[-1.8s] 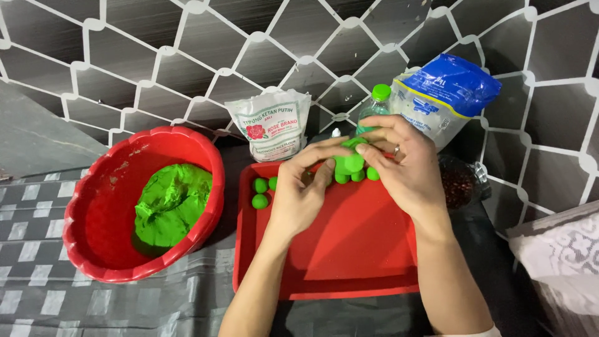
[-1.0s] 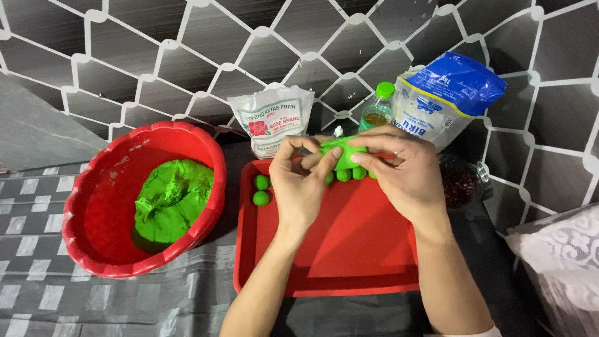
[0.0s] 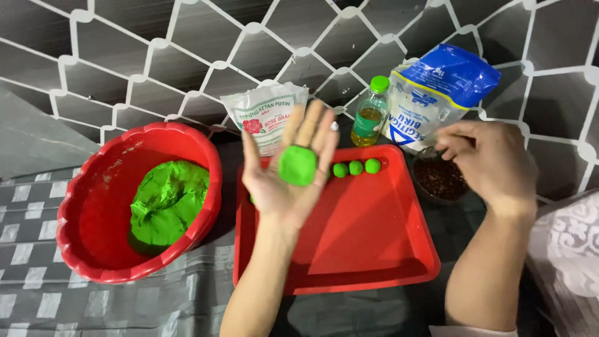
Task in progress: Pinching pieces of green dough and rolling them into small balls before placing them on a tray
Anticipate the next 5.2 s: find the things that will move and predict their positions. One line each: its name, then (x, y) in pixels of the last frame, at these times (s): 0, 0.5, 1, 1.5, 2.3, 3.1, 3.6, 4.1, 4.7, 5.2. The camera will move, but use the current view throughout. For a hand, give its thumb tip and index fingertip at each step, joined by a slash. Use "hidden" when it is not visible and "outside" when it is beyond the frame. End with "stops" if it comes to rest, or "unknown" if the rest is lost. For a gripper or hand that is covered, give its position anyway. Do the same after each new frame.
green dough piece: (298, 166) (258, 164) (254, 164) (253, 166) (255, 163) (256, 162) (306, 174) (320, 182) (325, 182) (325, 178)
left hand: (245, 132)/(302, 105) (215, 129)/(245, 112) (216, 131)/(241, 119) (218, 130)/(242, 120) (223, 129)/(244, 120) (225, 128)/(244, 122) (272, 139)/(304, 129) (292, 145)/(328, 139) (297, 142)/(334, 135) (302, 141)/(334, 137)
right hand: (449, 140)/(434, 138) (445, 164)/(433, 159) (450, 172)/(441, 167) (450, 170)/(431, 158) (450, 163)/(436, 160) (446, 164)/(439, 162) (367, 179)/(365, 166) (329, 182)/(323, 173) (336, 170)/(326, 169) (330, 169)/(325, 162)

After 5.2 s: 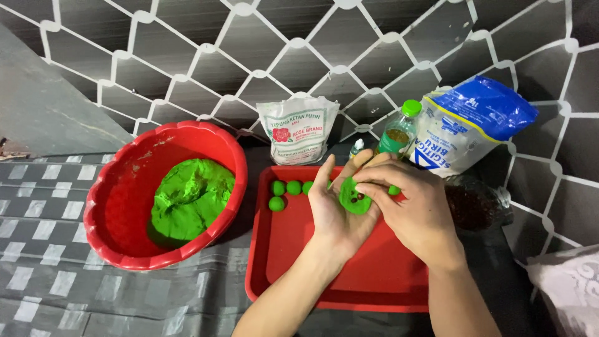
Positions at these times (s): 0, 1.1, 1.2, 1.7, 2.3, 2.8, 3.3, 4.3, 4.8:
green dough piece: (354, 196) (301, 174) (299, 181) (338, 189) (344, 191) (347, 191) (346, 191) (352, 193) (340, 188)
pinch of dark brown chocolate chips: (357, 198) hidden hidden hidden hidden hidden hidden (356, 197) (345, 191)
left hand: (335, 157)/(367, 157) (283, 176)/(326, 139) (268, 177)/(321, 140) (300, 148)/(359, 145) (321, 151)/(369, 152) (325, 150)/(371, 156) (328, 150)/(372, 157) (337, 149)/(378, 158) (324, 143)/(361, 150)
right hand: (360, 187)/(357, 180) (329, 199)/(327, 181) (325, 199)/(323, 181) (350, 192)/(345, 185) (345, 191)/(349, 187) (357, 194)/(355, 185) (359, 196)/(358, 187) (377, 195)/(375, 189) (495, 262)/(496, 267)

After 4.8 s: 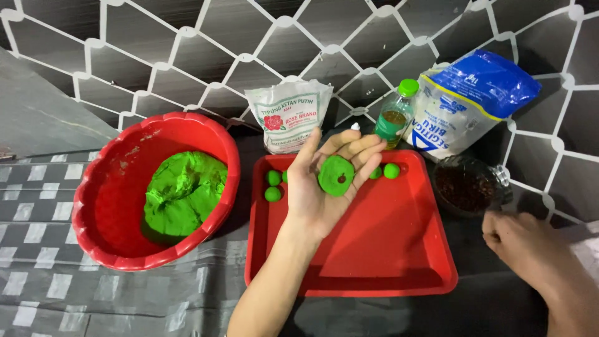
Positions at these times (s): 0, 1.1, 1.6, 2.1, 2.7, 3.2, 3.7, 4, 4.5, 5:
green dough piece: (336, 176) (346, 187) (327, 173) (304, 164) (338, 177) (309, 162) stops
pinch of dark brown chocolate chips: (342, 179) (351, 192) (333, 177) (310, 167) (311, 166) stops
left hand: (317, 128)/(357, 134) (327, 133)/(387, 140) (303, 123)/(352, 128) (277, 122)/(312, 120) (314, 133)/(355, 134) (279, 125)/(312, 119) (284, 125)/(316, 122) (283, 124)/(319, 118) (284, 123)/(317, 119) (289, 124)/(316, 120)
right hand: (495, 240)/(496, 245) (375, 192)/(358, 184) (455, 226)/(434, 215) (417, 203)/(410, 194) (342, 175)/(339, 169) (383, 195)/(376, 179) (362, 203)/(367, 178) (364, 204)/(364, 181) (373, 209)/(374, 210) (368, 190)/(365, 186)

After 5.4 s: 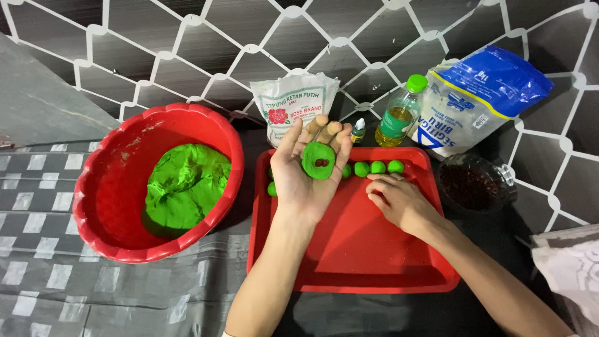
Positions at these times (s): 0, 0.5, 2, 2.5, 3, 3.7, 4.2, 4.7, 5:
green dough piece: (318, 160) (317, 160) (348, 169) (391, 149) (399, 158) (397, 163) (385, 157) stops
pinch of dark brown chocolate chips: (322, 163) (319, 163) (351, 170) (395, 150) hidden hidden hidden hidden hidden
left hand: (298, 121)/(324, 117) (283, 122)/(319, 115) (297, 138)/(347, 119) (378, 169)/(367, 123) (394, 181)/(402, 160) (385, 172)/(392, 155) (382, 173)/(386, 146) (376, 163)/(382, 149) (382, 166)/(384, 135)
right hand: (370, 195)/(369, 192) (369, 202)/(364, 199) (349, 188)/(343, 154) (395, 167)/(405, 146) (402, 173)/(407, 156) (394, 173)/(400, 147) (400, 157)/(397, 145) (402, 155)/(394, 138) (404, 152)/(398, 140)

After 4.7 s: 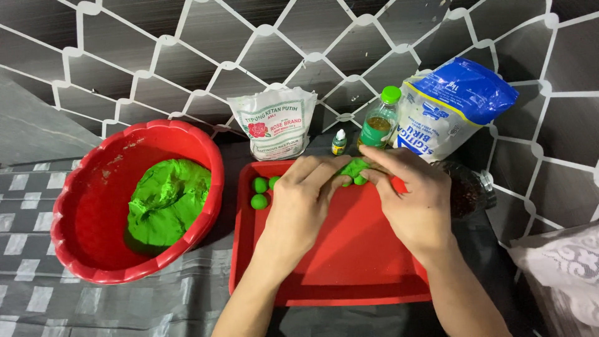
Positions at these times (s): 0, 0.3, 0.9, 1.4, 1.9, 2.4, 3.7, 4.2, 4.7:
left hand: (346, 176)/(351, 162) (352, 178)/(352, 149) (356, 181)/(353, 169) (348, 179)/(341, 167) (344, 177)/(343, 166) (356, 181)/(339, 160) (341, 167)/(341, 163) (339, 167)/(330, 156) (336, 166)/(340, 165)
right hand: (373, 166)/(362, 150) (372, 165)/(363, 154) (365, 182)/(364, 152) (360, 188)/(358, 153) (358, 181)/(351, 152) (359, 186)/(364, 141) (356, 177)/(362, 138) (355, 178)/(363, 134) (353, 183)/(360, 140)

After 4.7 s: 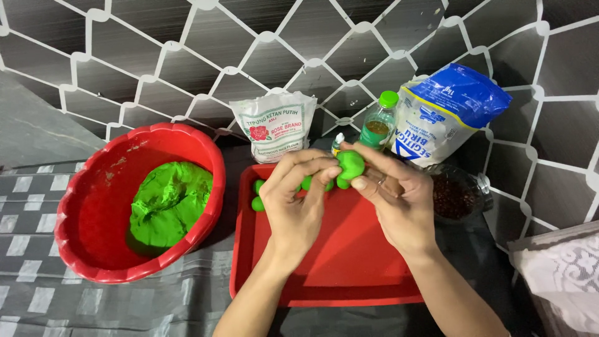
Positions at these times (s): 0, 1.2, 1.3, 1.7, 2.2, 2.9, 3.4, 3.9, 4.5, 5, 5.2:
green dough piece: (350, 165) (352, 163) (355, 161) (359, 162) (361, 163) (341, 161) (349, 218) (367, 201) (365, 225) (363, 246) (323, 241)
left hand: (335, 167)/(339, 165) (341, 167)/(336, 164) (341, 167)/(341, 164) (363, 196)/(354, 163) (344, 175)/(346, 166) (328, 160)/(335, 148) (344, 183)/(356, 150) (349, 182)/(376, 163) (316, 183)/(328, 152) (352, 222)/(371, 184) (295, 190)/(339, 132)
right hand: (352, 184)/(359, 143) (351, 181)/(365, 141) (349, 179)/(361, 145) (357, 176)/(367, 145) (359, 180)/(366, 140) (344, 182)/(345, 142) (353, 183)/(363, 131) (364, 149)/(380, 87) (330, 261)/(344, 165) (371, 213)/(402, 123) (378, 202)/(408, 113)

